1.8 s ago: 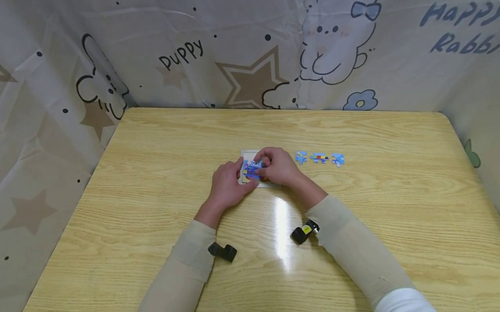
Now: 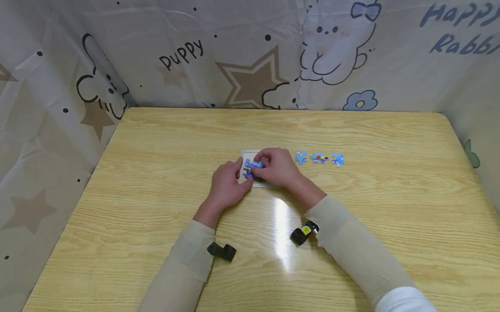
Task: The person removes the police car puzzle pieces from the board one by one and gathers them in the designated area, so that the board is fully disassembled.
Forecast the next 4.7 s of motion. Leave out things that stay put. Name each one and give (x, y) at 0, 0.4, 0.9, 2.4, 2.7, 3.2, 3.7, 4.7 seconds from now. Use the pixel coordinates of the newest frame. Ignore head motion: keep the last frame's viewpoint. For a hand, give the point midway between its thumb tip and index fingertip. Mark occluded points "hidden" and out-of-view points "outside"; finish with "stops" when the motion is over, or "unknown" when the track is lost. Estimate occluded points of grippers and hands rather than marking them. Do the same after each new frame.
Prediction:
blue puzzle piece with car hood and eye: (252, 165) (261, 165) (291, 170) (301, 171) stops
right hand: (253, 165) (263, 167) (291, 172) (293, 171) (276, 169) (258, 167) stops

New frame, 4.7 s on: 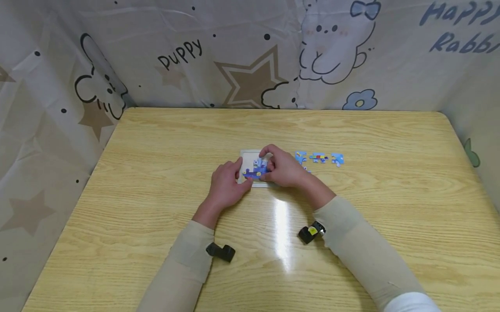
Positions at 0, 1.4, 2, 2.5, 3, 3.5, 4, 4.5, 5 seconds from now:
blue puzzle piece with eye and yellow headlight: (260, 166) (260, 168) (261, 167) (284, 168) (309, 169) (319, 172) stops
right hand: (260, 167) (260, 170) (261, 169) (286, 170) (311, 172) (320, 173) (322, 175) (323, 174) (297, 169)

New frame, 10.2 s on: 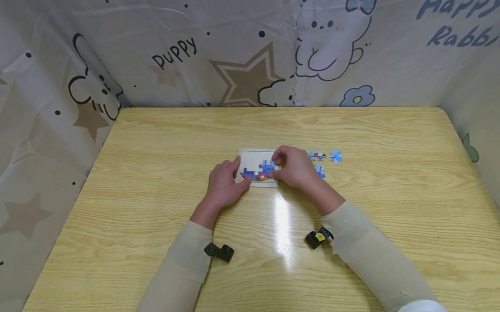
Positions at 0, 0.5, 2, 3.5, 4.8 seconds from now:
blue puzzle piece with car rear: (267, 166) (267, 165) (267, 168) (329, 173) (337, 173)
right hand: (270, 167) (269, 167) (268, 169) (326, 176) (335, 171)

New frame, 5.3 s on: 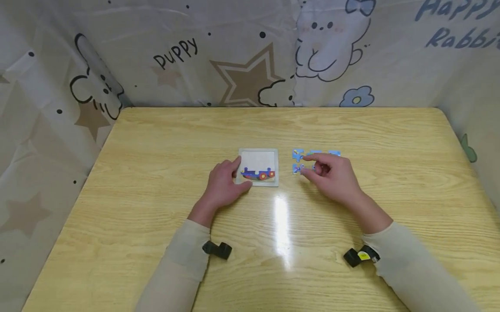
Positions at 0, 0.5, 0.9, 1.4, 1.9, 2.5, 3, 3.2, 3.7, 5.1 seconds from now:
right hand: (300, 166) (257, 166) (248, 168) stops

